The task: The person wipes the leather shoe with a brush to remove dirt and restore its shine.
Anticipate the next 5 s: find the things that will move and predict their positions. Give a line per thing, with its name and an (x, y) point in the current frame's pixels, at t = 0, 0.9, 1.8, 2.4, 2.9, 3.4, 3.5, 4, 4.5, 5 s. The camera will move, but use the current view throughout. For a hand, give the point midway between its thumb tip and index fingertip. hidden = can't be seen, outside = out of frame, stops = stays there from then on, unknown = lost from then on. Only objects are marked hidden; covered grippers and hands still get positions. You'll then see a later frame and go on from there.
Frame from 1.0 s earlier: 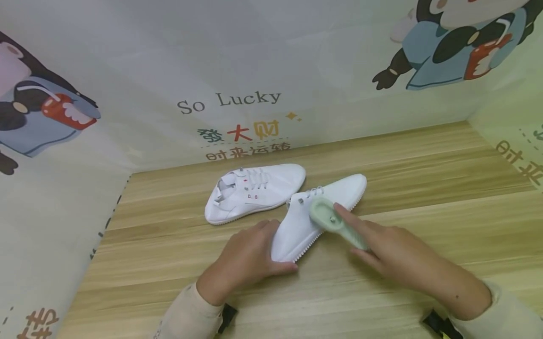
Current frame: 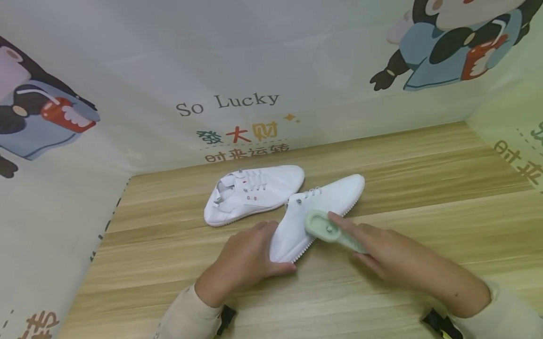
pale green shoe brush: (333, 233) (359, 202) (349, 217) (368, 199) (366, 208) (358, 216) (363, 212) (357, 218) (369, 211) (372, 212)
white lace-up shoe: (314, 212) (312, 216) (309, 221) (310, 225) (316, 234) stops
left hand: (280, 246) (276, 249) (266, 250) (267, 249) (268, 252) (268, 253) (269, 253) (269, 253) (268, 247) (265, 249)
right hand: (332, 227) (355, 202) (349, 212) (364, 202) (359, 205) (352, 214) (356, 211) (350, 216) (359, 208) (359, 209)

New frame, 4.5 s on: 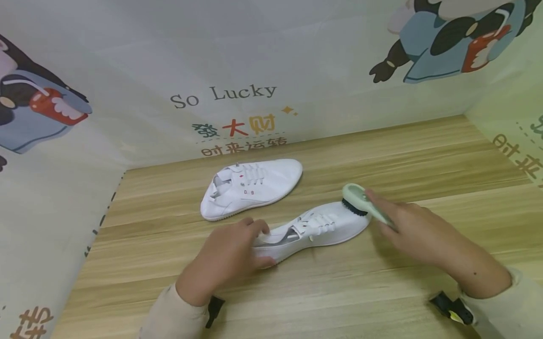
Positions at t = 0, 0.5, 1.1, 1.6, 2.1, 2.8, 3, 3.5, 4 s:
pale green shoe brush: (367, 206) (370, 207) (366, 207) (361, 212) (371, 206) (365, 208) (360, 210) (378, 206) (369, 211)

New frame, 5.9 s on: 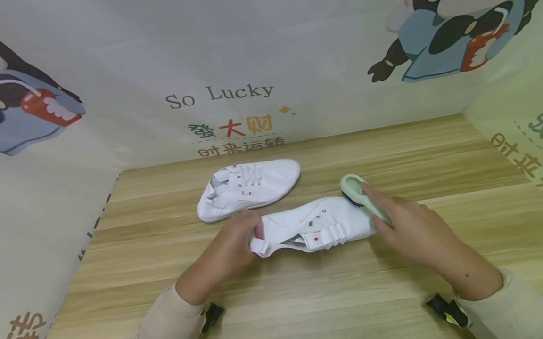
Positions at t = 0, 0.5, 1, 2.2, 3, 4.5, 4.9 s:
pale green shoe brush: (364, 198) (363, 190) (344, 208) (338, 212) (317, 241) (311, 255) (328, 227)
white lace-up shoe: (312, 225) (313, 223) (314, 228) (321, 233) (324, 229) (324, 231) (322, 235)
left hand: (250, 238) (250, 234) (254, 242) (281, 264) (275, 250) stops
right hand: (354, 197) (354, 192) (334, 210) (331, 213) (315, 242) (312, 253) (324, 228)

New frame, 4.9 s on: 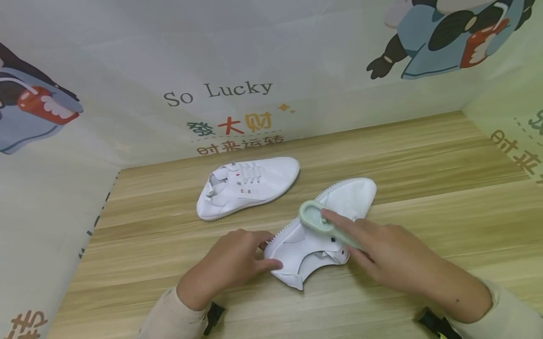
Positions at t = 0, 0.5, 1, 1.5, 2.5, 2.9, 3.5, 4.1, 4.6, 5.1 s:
pale green shoe brush: (327, 225) (343, 209) (342, 214) (341, 216) (328, 232) (326, 238) (362, 198) (351, 204) (365, 194) (373, 190)
right hand: (323, 226) (334, 212) (332, 214) (330, 215) (323, 226) (322, 232) (357, 195) (348, 201) (359, 193) (366, 189)

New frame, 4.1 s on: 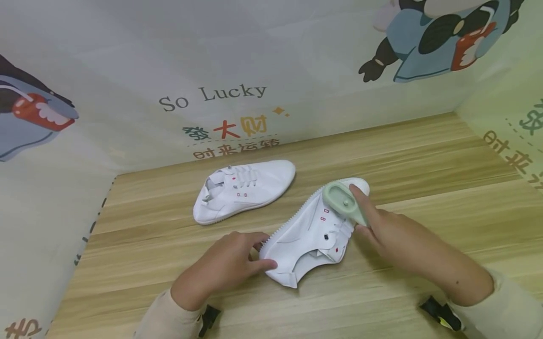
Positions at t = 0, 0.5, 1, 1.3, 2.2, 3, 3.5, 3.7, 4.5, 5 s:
pale green shoe brush: (346, 205) (360, 195) (367, 191) (372, 186) (403, 195) (405, 201) (415, 219) (413, 221) stops
white lace-up shoe: (314, 230) (313, 229) (311, 227) (311, 224) (304, 218) stops
left hand: (269, 250) (269, 249) (268, 246) (267, 243) (258, 235) (236, 239) (233, 244) (231, 235) (215, 204) (216, 208)
right hand: (343, 202) (354, 195) (361, 191) (366, 186) (388, 193) (392, 200) (395, 202) (397, 197) (304, 223) (294, 226)

